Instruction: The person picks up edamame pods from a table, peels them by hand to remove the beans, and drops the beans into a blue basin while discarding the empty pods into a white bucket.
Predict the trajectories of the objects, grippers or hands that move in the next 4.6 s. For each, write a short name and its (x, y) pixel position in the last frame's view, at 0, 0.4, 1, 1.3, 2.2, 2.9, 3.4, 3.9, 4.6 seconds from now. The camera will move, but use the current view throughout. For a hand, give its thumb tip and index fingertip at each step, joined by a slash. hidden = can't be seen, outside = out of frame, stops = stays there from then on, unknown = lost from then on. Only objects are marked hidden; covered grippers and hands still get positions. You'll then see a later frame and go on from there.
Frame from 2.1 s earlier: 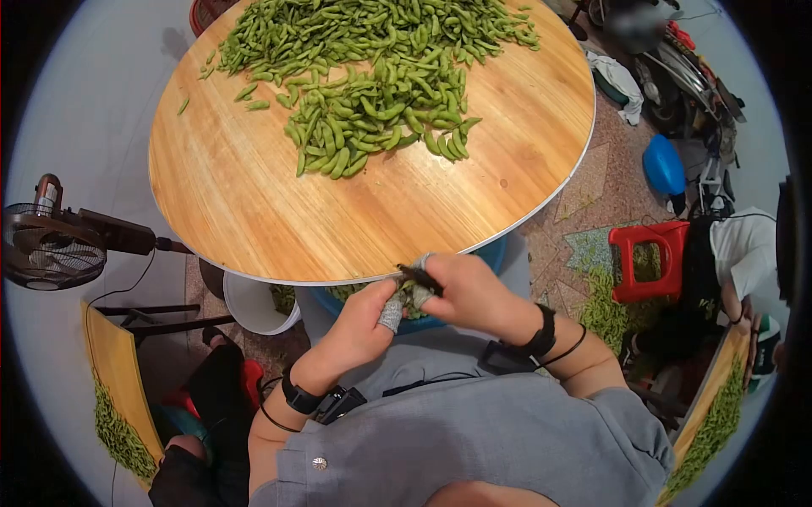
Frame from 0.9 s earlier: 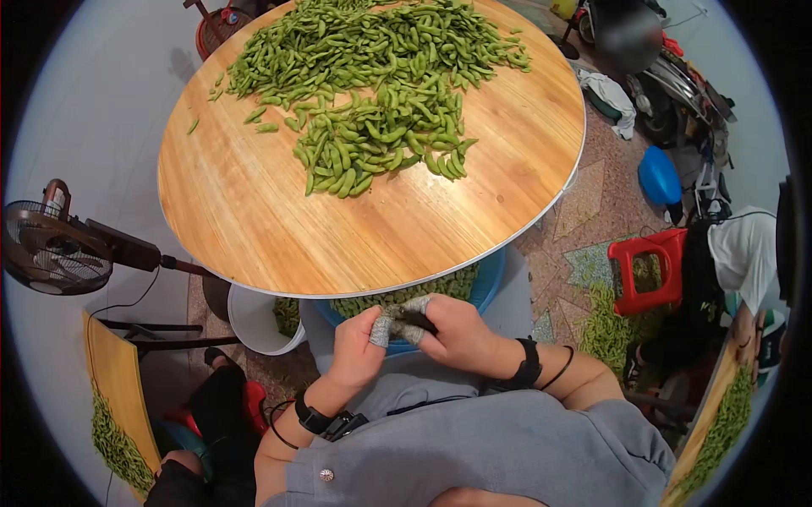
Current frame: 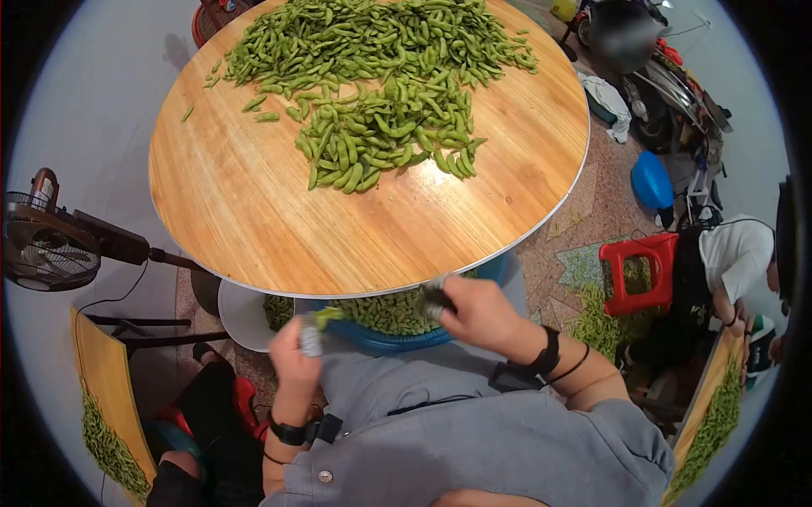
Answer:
small black peeling knife: (439, 300) (407, 133) (438, 265) (425, 269) (437, 277) (436, 287) (419, 298) (432, 236) (423, 251)
green edamame pod: hidden hidden (392, 256) (397, 260) (413, 272) (412, 298) (400, 302) (240, 314) hidden
left hand: (314, 323)/(317, 324) (245, 320)/(235, 320) (392, 273)/(400, 271) (395, 283)/(401, 284) (407, 290)/(401, 278) (409, 326)/(425, 317) (383, 328)/(392, 321) (233, 330)/(230, 317) (389, 272)/(392, 260)
right hand: (433, 308)/(435, 290) (404, 147)/(419, 138) (426, 274)/(412, 246) (431, 286)/(404, 255) (444, 297)/(415, 274) (428, 314)/(434, 288) (432, 316)/(427, 295) (429, 254)/(428, 240) (402, 275)/(407, 257)

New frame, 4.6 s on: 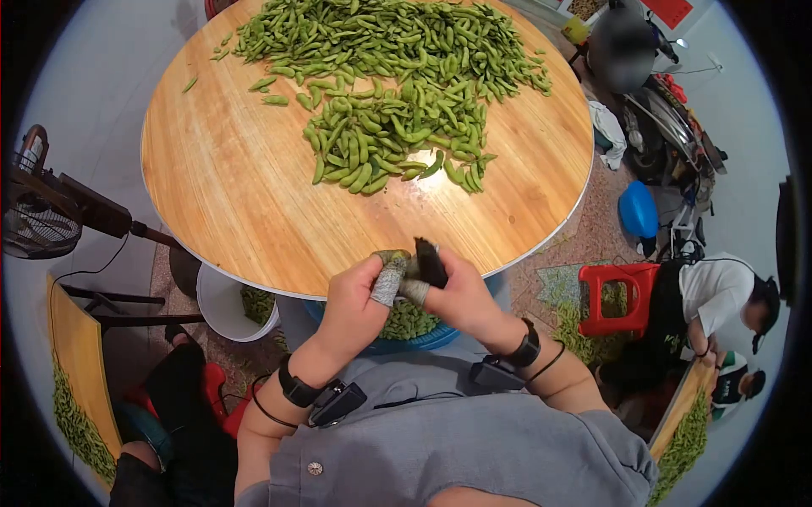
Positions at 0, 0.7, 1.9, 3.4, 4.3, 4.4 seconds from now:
small black peeling knife: (430, 264) (433, 266) (422, 294) (428, 322) (387, 190) (381, 185)
green edamame pod: (402, 259) (408, 290) (400, 289) (410, 328) hidden hidden
left hand: (395, 281)/(398, 270) (402, 304)/(408, 302) (395, 307)/(388, 294) (401, 345)/(406, 347) (233, 320)/(224, 305) (236, 313)/(226, 298)
right hand: (407, 285)/(411, 267) (420, 294)/(417, 279) (423, 315)/(399, 284) (421, 339)/(426, 317) (388, 201)/(390, 188) (388, 196)/(392, 185)

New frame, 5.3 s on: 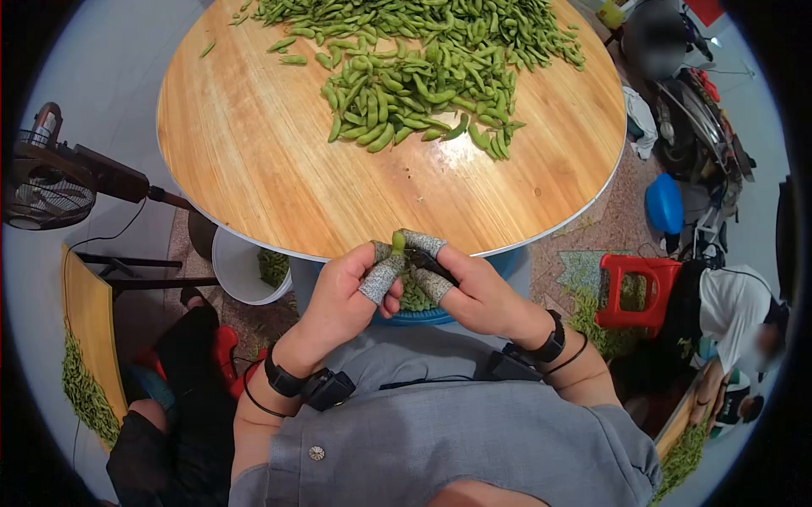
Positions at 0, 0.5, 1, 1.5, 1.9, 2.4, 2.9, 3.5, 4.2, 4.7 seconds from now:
small black peeling knife: (429, 264) (425, 264) (432, 266) (453, 267) (432, 300) (417, 306) (424, 120) (428, 130) (449, 207) (455, 253)
green edamame pod: (398, 243) (395, 253) (409, 260) (414, 258) (413, 295) (321, 281) hidden hidden hidden hidden
left hand: (389, 269)/(397, 272) (387, 282)/(386, 278) (407, 293)/(407, 294) (398, 279)/(401, 282) (396, 324)/(412, 303) (308, 304)/(306, 298) (247, 270)/(242, 249) (386, 247)/(388, 231) (417, 246)/(423, 244) (411, 259)/(414, 251)
right hand: (433, 280)/(406, 242) (426, 282)/(395, 242) (436, 282)/(406, 261) (440, 283)/(429, 239) (427, 315)/(434, 292) (433, 314)/(422, 295) (427, 138)/(445, 135) (436, 145)/(451, 140) (432, 227)/(421, 216) (460, 275)/(434, 235)

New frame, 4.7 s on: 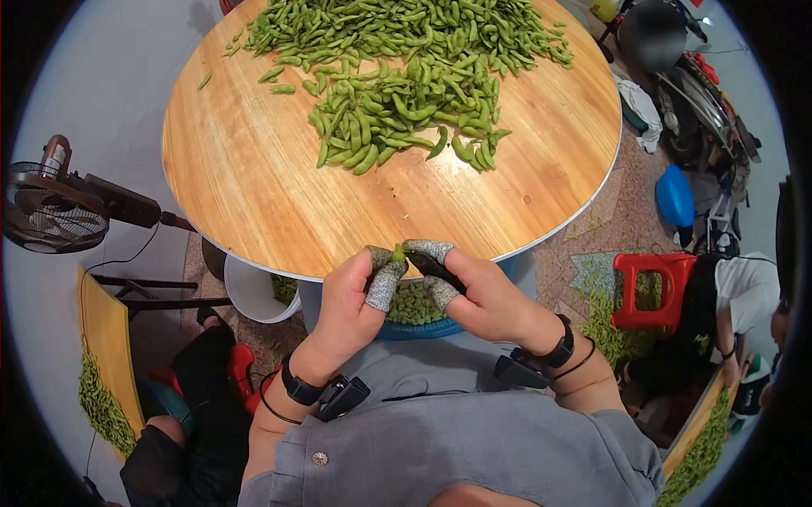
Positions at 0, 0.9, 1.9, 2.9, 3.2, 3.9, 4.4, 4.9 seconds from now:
small black peeling knife: (434, 269) (435, 275) (436, 263) (428, 267) (421, 281) (425, 305) (453, 281) (519, 177)
green edamame pod: (398, 255) (397, 272) (406, 282) (393, 293) (391, 296) (390, 335) (291, 321) hidden
left hand: (392, 276)/(395, 268) (379, 280)/(393, 288) (399, 296)/(405, 297) (373, 292)/(382, 304) (382, 288)/(392, 288) (383, 312)/(399, 314) (290, 309)/(287, 316) (224, 229)/(233, 223)
right hand: (440, 290)/(413, 253) (437, 297)/(403, 264) (426, 289)/(419, 281) (412, 292)/(404, 295) (401, 294)/(402, 284) (408, 327)/(409, 309) (442, 295)/(448, 285) (500, 185)/(490, 175)

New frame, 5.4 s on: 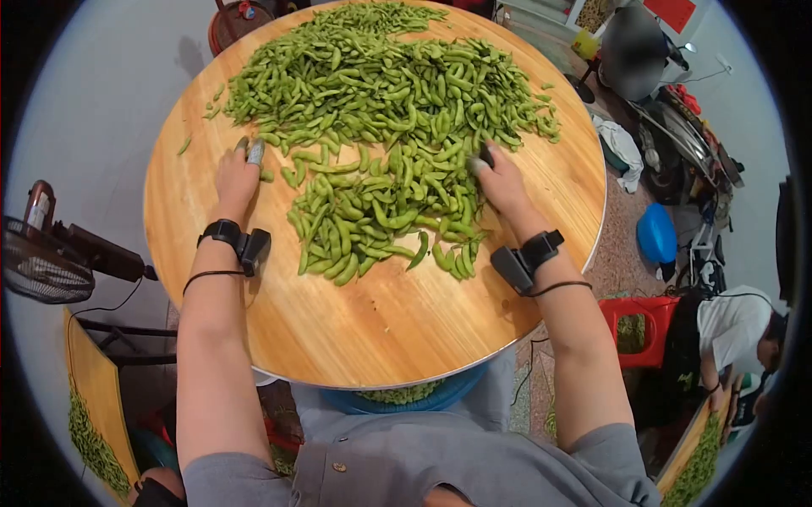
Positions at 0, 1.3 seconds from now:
small black peeling knife: (486, 156) (450, 312)
small heap of edamame pods: (386, 209) (387, 300)
left hand: (251, 152)/(244, 140) (327, 368)/(319, 342)
right hand: (478, 157)/(482, 145) (454, 323)/(451, 306)

